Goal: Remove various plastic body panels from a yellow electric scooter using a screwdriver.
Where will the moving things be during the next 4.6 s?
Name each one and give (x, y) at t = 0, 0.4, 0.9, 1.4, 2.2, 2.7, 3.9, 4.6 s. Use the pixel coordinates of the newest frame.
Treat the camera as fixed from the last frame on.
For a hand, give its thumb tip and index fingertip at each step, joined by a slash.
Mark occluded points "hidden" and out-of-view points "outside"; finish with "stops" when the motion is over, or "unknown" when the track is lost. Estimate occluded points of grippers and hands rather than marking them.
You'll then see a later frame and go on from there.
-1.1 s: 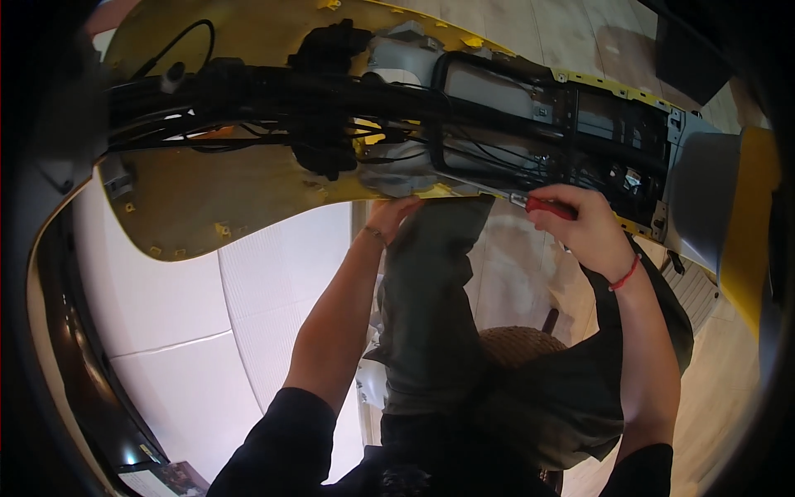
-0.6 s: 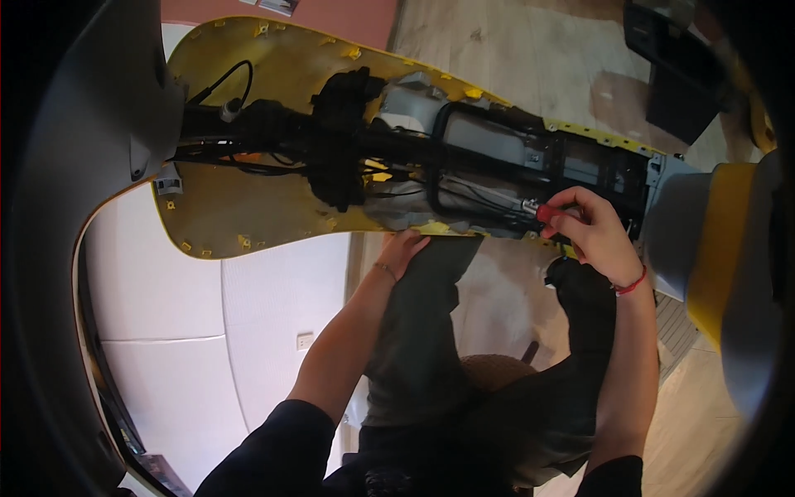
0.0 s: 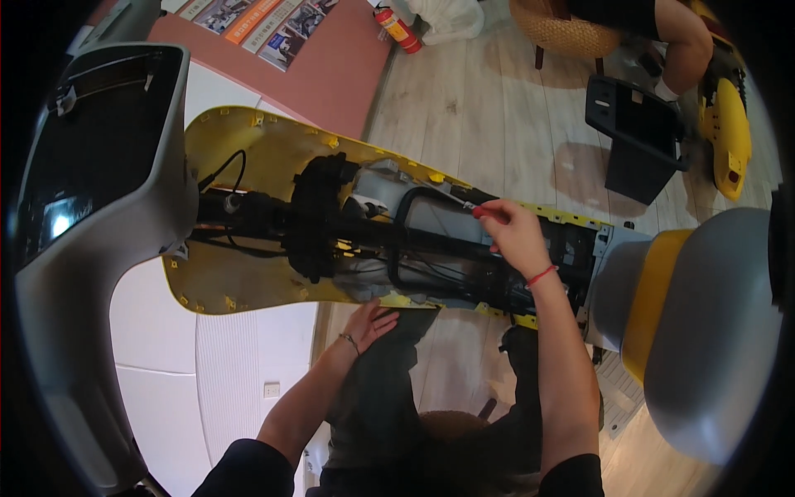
red-handled screwdriver: (473, 209) (459, 205) (455, 206) (465, 206) (470, 196) (473, 165) (500, 188) (508, 298)
left hand: (375, 299)/(384, 302) (405, 323)/(411, 316) (402, 322)/(409, 316) (391, 319)/(399, 314) (366, 311)/(364, 305) (349, 305)/(345, 294) (347, 300)/(342, 290) (346, 294)/(345, 285)
right hand: (483, 219)/(482, 211) (469, 212)/(468, 202) (467, 216)/(466, 205) (476, 214)/(474, 203) (484, 201)/(485, 193) (489, 151)/(491, 156) (523, 180)/(515, 182) (525, 304)/(521, 290)

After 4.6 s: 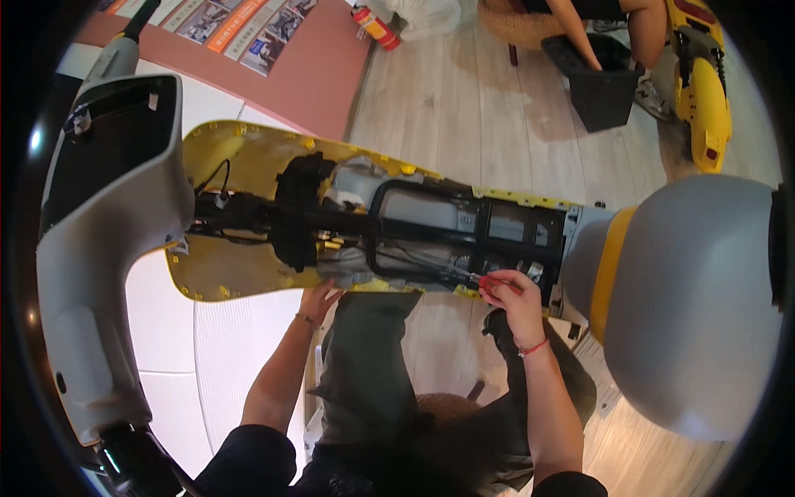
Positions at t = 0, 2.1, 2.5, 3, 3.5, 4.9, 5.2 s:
red-handled screwdriver: (479, 280) (477, 240) (476, 243) (471, 264) (471, 259) (482, 257) (486, 259)
left hand: (334, 285)/(332, 276) (361, 320)/(358, 306) (294, 313)/(286, 296) (162, 278)/(152, 250) (183, 262)/(178, 238) (261, 231)/(268, 208) (287, 226)/(296, 201)
right hand: (496, 284)/(492, 272) (501, 247)/(497, 240) (499, 250)/(495, 243) (493, 266)/(490, 260) (496, 264)/(493, 258) (497, 262)/(498, 255) (497, 261)/(499, 254)

